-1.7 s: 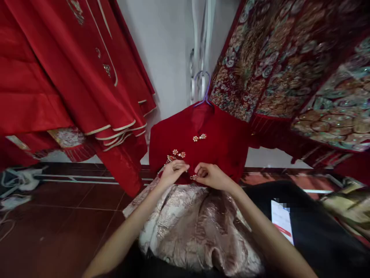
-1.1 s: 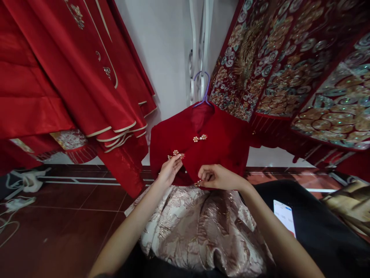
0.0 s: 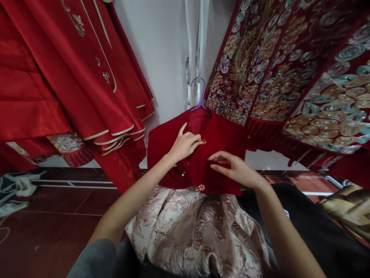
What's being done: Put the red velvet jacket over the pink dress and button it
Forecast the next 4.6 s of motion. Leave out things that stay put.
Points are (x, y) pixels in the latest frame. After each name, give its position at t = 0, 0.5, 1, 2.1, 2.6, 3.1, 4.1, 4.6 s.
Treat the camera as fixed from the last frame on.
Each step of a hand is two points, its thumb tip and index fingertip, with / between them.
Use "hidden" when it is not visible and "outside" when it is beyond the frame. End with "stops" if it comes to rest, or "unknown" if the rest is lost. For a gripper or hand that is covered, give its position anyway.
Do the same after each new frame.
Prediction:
red velvet jacket: (200, 154) (201, 130) (200, 127) (205, 137) (210, 143) (195, 155) stops
pink brocade dress: (195, 230) (195, 230) (195, 230) (193, 205) (195, 205) (195, 204) (194, 212) (196, 215)
purple wire hanger: (201, 105) (201, 105) (201, 105) (201, 105) (200, 113) stops
left hand: (204, 144)/(202, 144) (181, 137)/(178, 139) (166, 125)/(163, 122) (162, 126)/(163, 131) (162, 125)/(161, 130) (165, 125)/(166, 131) (167, 147)/(165, 148) (198, 164)/(194, 163)
right hand: (213, 165)/(211, 160) (200, 138)/(216, 130) (219, 133)/(224, 122) (226, 124)/(237, 138) (232, 126)/(242, 137) (236, 125)/(242, 128) (234, 164)/(233, 167) (239, 153)/(238, 154)

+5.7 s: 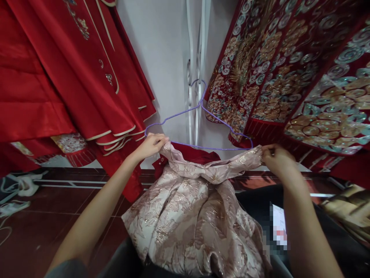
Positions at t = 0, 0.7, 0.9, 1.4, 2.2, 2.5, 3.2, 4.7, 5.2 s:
red velvet jacket: (197, 156) (197, 156) (197, 156) (197, 156) (197, 156) (197, 156) (197, 156) (187, 141) (185, 144)
pink brocade dress: (195, 210) (196, 211) (195, 211) (196, 210) (198, 203) (196, 204) (200, 203) (197, 204) (197, 204)
left hand: (169, 139)/(161, 148) (169, 139)/(161, 149) (168, 139)/(161, 148) (169, 140)/(161, 149) (149, 133)/(153, 138) (153, 136)/(155, 144) (172, 120)/(170, 128) (166, 116)/(167, 113) (166, 121)/(168, 117)
right hand: (264, 151)/(262, 152) (267, 149)/(264, 149) (267, 151)/(264, 150) (267, 146)/(265, 145) (240, 124)/(239, 125) (240, 123)/(239, 125) (245, 128)/(241, 124) (234, 145)/(228, 146) unknown

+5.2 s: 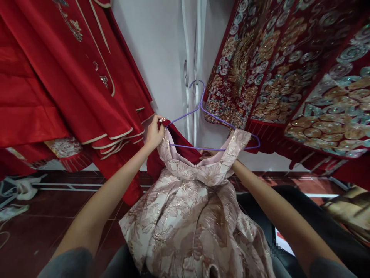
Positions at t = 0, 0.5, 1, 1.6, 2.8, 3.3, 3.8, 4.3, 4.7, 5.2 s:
red velvet jacket: (182, 147) (200, 138) (200, 138) (207, 152) (202, 154) (202, 155) (202, 154) (202, 152) (202, 150) (199, 154)
left hand: (163, 123)/(165, 120) (165, 122)/(167, 119) (154, 132)/(155, 126) (189, 144)/(189, 142) (189, 155)/(193, 151) (193, 155)/(194, 152) (195, 155)/(197, 154) (187, 169)/(190, 157) (174, 177)/(173, 174) (194, 191)/(198, 179)

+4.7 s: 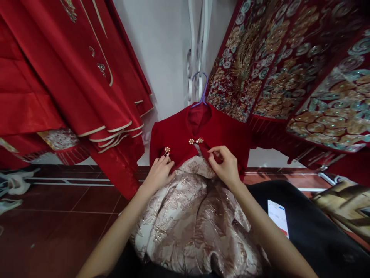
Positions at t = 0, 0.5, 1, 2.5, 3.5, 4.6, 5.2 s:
left hand: (175, 171)/(173, 168) (195, 184)/(198, 173) (176, 169)/(181, 168) (171, 160)/(174, 159) (173, 156)/(174, 153) (173, 182)/(176, 179) (183, 178)/(184, 175)
right hand: (213, 156)/(210, 154) (201, 170)/(207, 161) (192, 169)/(191, 164) (190, 167)/(186, 163) (177, 153)/(174, 151) (196, 179)/(196, 174) (187, 179)/(188, 175)

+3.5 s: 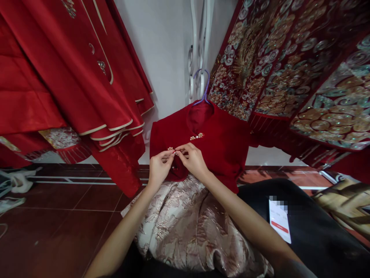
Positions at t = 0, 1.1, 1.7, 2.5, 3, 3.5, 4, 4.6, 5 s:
left hand: (175, 155)/(175, 151) (174, 181)/(177, 178) (184, 176)/(185, 173) (185, 175)/(184, 174) (184, 175)/(185, 174) (186, 173)/(186, 173) (185, 174)/(183, 172) (187, 175)/(185, 174) (176, 157)/(174, 156)
right hand: (178, 152)/(175, 150) (197, 178)/(197, 173) (189, 178)/(189, 174) (188, 172)/(188, 171) (188, 173)/(187, 172) (188, 170)/(188, 169) (193, 170)/(192, 167) (189, 175)/(189, 172) (199, 181)/(198, 177)

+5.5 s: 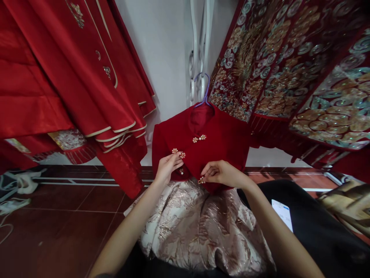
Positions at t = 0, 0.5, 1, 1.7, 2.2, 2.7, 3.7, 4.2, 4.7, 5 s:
red velvet jacket: (200, 149) (200, 149) (200, 150) (201, 150) (201, 150) (202, 125) (213, 139) (220, 140) (227, 141) (226, 142)
pink brocade dress: (197, 226) (197, 226) (197, 226) (197, 226) (197, 226) (197, 226) (196, 202) stops
left hand: (179, 153)/(182, 153) (179, 151)/(182, 154) (197, 141)/(199, 139) (205, 139)/(203, 142) (184, 142)/(180, 141) (169, 132)/(165, 124) (161, 122)/(161, 124) stops
right hand: (204, 180)/(203, 176) (204, 177)/(204, 171) (209, 187)/(209, 181) (215, 175)/(216, 173) (192, 145)/(203, 133) (224, 131)/(233, 116) (231, 138)/(235, 129) unknown

